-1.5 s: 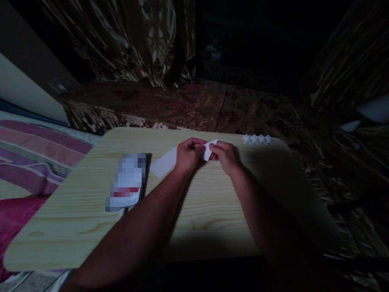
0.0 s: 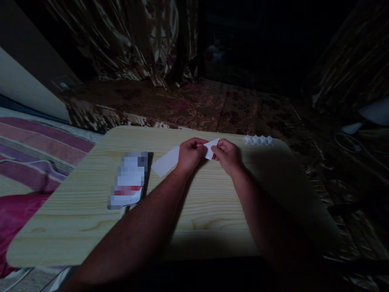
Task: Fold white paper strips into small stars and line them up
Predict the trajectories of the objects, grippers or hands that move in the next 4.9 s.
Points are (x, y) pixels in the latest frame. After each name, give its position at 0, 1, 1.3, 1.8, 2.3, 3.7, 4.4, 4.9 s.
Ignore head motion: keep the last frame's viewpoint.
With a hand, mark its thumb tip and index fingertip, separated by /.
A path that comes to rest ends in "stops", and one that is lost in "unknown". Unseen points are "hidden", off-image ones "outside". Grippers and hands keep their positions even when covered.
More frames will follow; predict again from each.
right hand: (212, 146)/(216, 149) (213, 150)/(207, 147) (214, 150)/(207, 147) (213, 150)/(207, 148) (212, 144)/(212, 147) (211, 148)/(210, 149) (211, 147)/(209, 145) (213, 145)/(215, 145)

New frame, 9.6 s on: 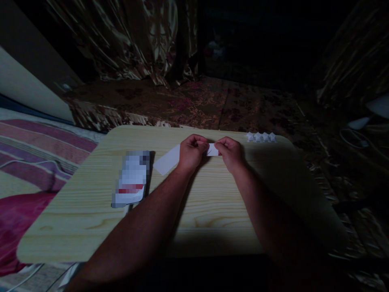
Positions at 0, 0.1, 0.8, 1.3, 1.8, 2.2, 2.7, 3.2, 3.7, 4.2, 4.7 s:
folded white paper: (212, 149) (212, 149) (212, 150) (213, 149) (213, 148) (214, 148) (215, 147) (215, 147) (217, 147) (223, 142) (216, 142)
left hand: (209, 145)/(206, 142) (209, 145)/(205, 141) (209, 144)/(205, 141) (211, 145)/(207, 142) (211, 145)/(210, 145) (211, 146)/(210, 146) (211, 145)/(210, 149) (212, 146)/(209, 151) (213, 147)/(209, 153) (214, 147)/(210, 156) (217, 148)/(211, 151)
right hand: (215, 143)/(217, 146) (215, 143)/(217, 146) (215, 143)/(217, 146) (216, 143)/(217, 145) (217, 143)/(218, 145) (218, 142)/(218, 145) (219, 141)/(220, 144) (219, 142)/(220, 144) (220, 141)/(221, 144) (227, 138)/(227, 140) (222, 138)/(222, 140)

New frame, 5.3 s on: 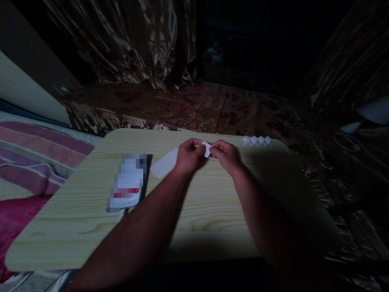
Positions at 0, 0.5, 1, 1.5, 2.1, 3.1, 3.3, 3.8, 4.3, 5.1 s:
left hand: (206, 146)/(204, 145) (210, 152)/(206, 145) (210, 148)/(206, 151) (208, 147)/(205, 149) (208, 149)/(205, 145) (212, 154)/(210, 148) (212, 155)/(210, 149) (212, 156)/(213, 147) (212, 156)/(213, 147) (208, 150)/(207, 151)

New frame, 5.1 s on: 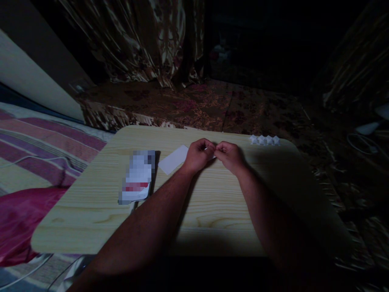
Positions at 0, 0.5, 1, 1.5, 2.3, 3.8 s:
left hand: (215, 148)/(214, 149) (211, 143)/(209, 145) (211, 145)/(211, 139) (212, 146)/(212, 140) (214, 146)/(211, 144) (214, 145)/(213, 146)
right hand: (215, 152)/(216, 153) (212, 150)/(213, 154) (218, 148)/(217, 142) (219, 144)/(218, 146) (214, 148)/(220, 146) (223, 149)/(219, 147)

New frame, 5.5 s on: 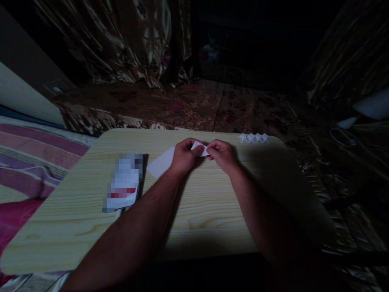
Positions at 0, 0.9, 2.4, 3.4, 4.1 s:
left hand: (204, 147)/(202, 146) (191, 140)/(191, 142) (201, 146)/(203, 142) (207, 150)/(202, 144) (199, 144)/(197, 136)
right hand: (207, 149)/(207, 150) (210, 146)/(210, 146) (207, 147)/(208, 147) (208, 146)/(210, 146) (206, 149)/(206, 139)

